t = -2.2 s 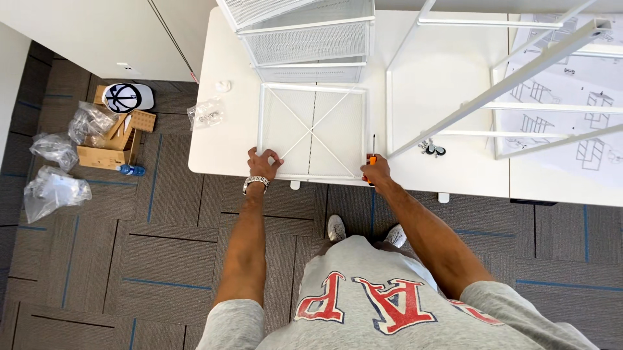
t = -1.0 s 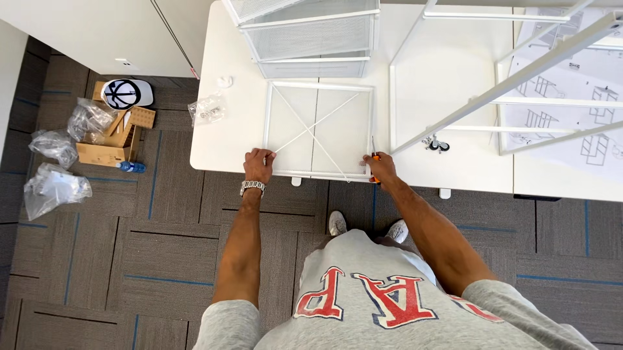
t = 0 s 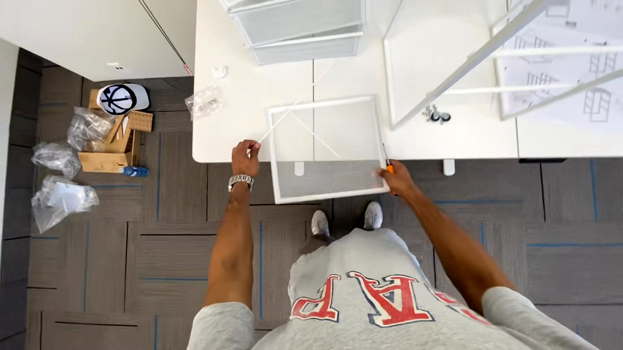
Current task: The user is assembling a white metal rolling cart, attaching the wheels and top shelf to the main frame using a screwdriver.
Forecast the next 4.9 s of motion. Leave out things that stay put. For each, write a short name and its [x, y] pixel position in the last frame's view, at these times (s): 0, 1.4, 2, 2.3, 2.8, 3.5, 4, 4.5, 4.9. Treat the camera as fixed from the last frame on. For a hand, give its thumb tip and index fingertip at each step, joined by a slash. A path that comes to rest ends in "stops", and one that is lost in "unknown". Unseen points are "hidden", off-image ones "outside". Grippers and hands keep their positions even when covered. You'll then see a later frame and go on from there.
white mesh top shelf: [327, 149] [421, 202] [479, 179] [523, 158] [528, 148] outside outside hidden outside
orange-handled screwdriver: [389, 167] [504, 232] [581, 222] outside outside outside outside outside hidden
white X-shaped wire brace: [290, 111] [315, 113] [315, 113] [315, 113] [315, 113] [315, 113] [315, 113] hidden hidden
left hand: [258, 145]/[256, 147] [338, 180]/[343, 181] [384, 186]/[384, 175] [412, 171]/[415, 155] [412, 154]/[420, 138] [480, 148]/[481, 113] outside unknown
right hand: [379, 172]/[383, 167] [491, 235]/[491, 226] [574, 214]/[566, 209] [620, 207]/[613, 205] outside outside outside unknown

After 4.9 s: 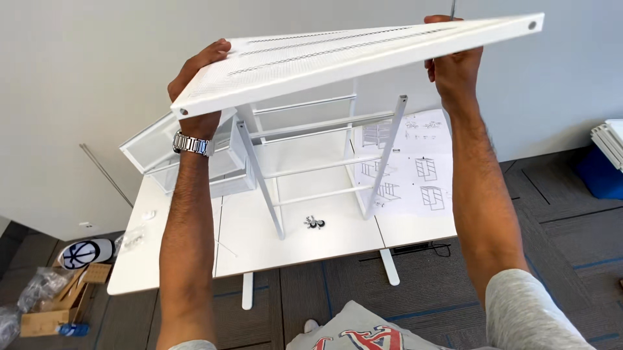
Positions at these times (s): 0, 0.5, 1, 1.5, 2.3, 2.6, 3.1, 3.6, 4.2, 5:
white mesh top shelf: [336, 56] [319, 70] [317, 77] [315, 83] [315, 82] [314, 81] [313, 74] [311, 68] [303, 76] [304, 79]
orange-handled screwdriver: [453, 12] [423, 42] [404, 54] [400, 63] [398, 66] [400, 66] [395, 52] [395, 48] [382, 55] [382, 60]
left hand: [219, 66]/[224, 58] [225, 69]/[227, 49] [241, 83]/[235, 60] [235, 81]/[236, 68] [241, 82]/[236, 77] [240, 79]/[236, 74] [236, 75]/[235, 72] [234, 68]/[230, 60] [231, 73]/[229, 69] [233, 98]/[237, 96]
right hand: [436, 42]/[428, 25] [405, 37]/[397, 38] [385, 59]/[384, 49] [381, 64]/[382, 59] [383, 63]/[382, 60] [385, 70]/[385, 55] [380, 57]/[382, 40] [383, 51]/[384, 34] [370, 60]/[370, 47] [371, 65]/[370, 56]

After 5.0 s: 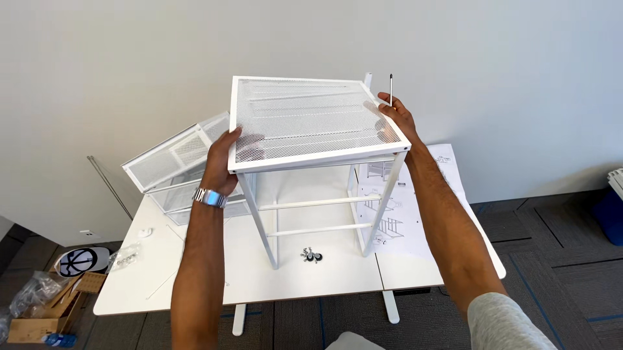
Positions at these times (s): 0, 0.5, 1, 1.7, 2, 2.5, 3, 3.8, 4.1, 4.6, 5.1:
white mesh top shelf: [310, 118] [304, 118] [306, 114] [314, 102] [313, 93] [311, 102] [311, 102] [311, 110] [309, 111] [309, 114] [282, 164]
orange-handled screwdriver: [390, 103] [399, 135] [407, 144] [412, 139] [413, 139] [406, 141] [406, 142] [407, 140] [408, 139] [413, 151] [430, 202]
left hand: [234, 135]/[240, 131] [229, 149]/[235, 141] [240, 138]/[245, 130] [243, 130]/[246, 120] [240, 127]/[243, 114] [242, 130]/[248, 125] [243, 132]/[249, 128] [241, 134]/[247, 135] [232, 132]/[251, 134] [225, 147]/[247, 146] [237, 226]/[241, 219]
right hand: [379, 107]/[379, 97] [402, 121]/[386, 131] [395, 124]/[396, 135] [399, 118]/[397, 129] [401, 117]/[397, 125] [399, 120]/[393, 130] [403, 119]/[393, 132] [416, 116]/[391, 125] [420, 116]/[394, 125] [417, 134]/[399, 141] [421, 195]/[410, 188]

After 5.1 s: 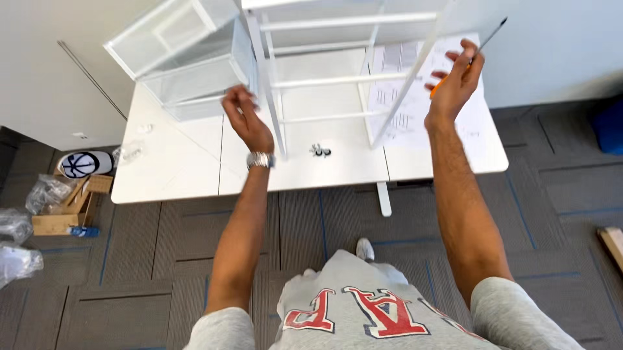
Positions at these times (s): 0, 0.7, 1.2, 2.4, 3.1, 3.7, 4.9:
white mesh top shelf: [292, 3] [292, 3] [292, 3] [292, 3] [292, 3] [292, 3] outside
orange-handled screwdriver: [465, 66] [367, 175] [360, 169] [332, 166] [397, 127] [404, 113] [289, 82]
small metal screw: hidden hidden hidden [306, 151] [380, 87] [388, 67] [265, 22]
left hand: [252, 98]/[255, 91] [323, 173]/[317, 171] [320, 169]/[318, 168] [305, 150]/[304, 145] [380, 83]/[384, 76] [390, 74]/[397, 70] outside
right hand: [459, 57]/[445, 53] [366, 181]/[365, 176] [360, 171]/[357, 168] [330, 170]/[333, 163] [393, 136]/[401, 124] [400, 123]/[407, 111] [285, 93]/[294, 77]

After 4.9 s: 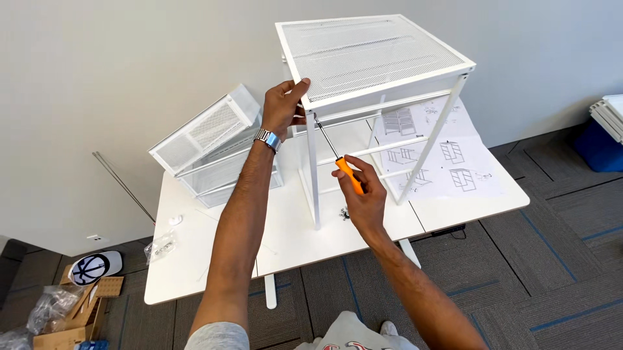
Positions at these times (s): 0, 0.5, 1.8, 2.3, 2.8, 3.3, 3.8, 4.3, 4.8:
orange-handled screwdriver: [342, 163] [336, 155] [323, 142] [328, 142] [329, 137] [330, 138] [329, 138] [332, 139] [326, 142]
right hand: [340, 173]/[345, 158] [334, 165]/[340, 150] [323, 164]/[320, 148] [331, 167]/[322, 145] [329, 142]/[331, 130] [328, 157]/[339, 139] [330, 167]/[331, 151] [334, 153]/[344, 139] [331, 171]/[331, 149]

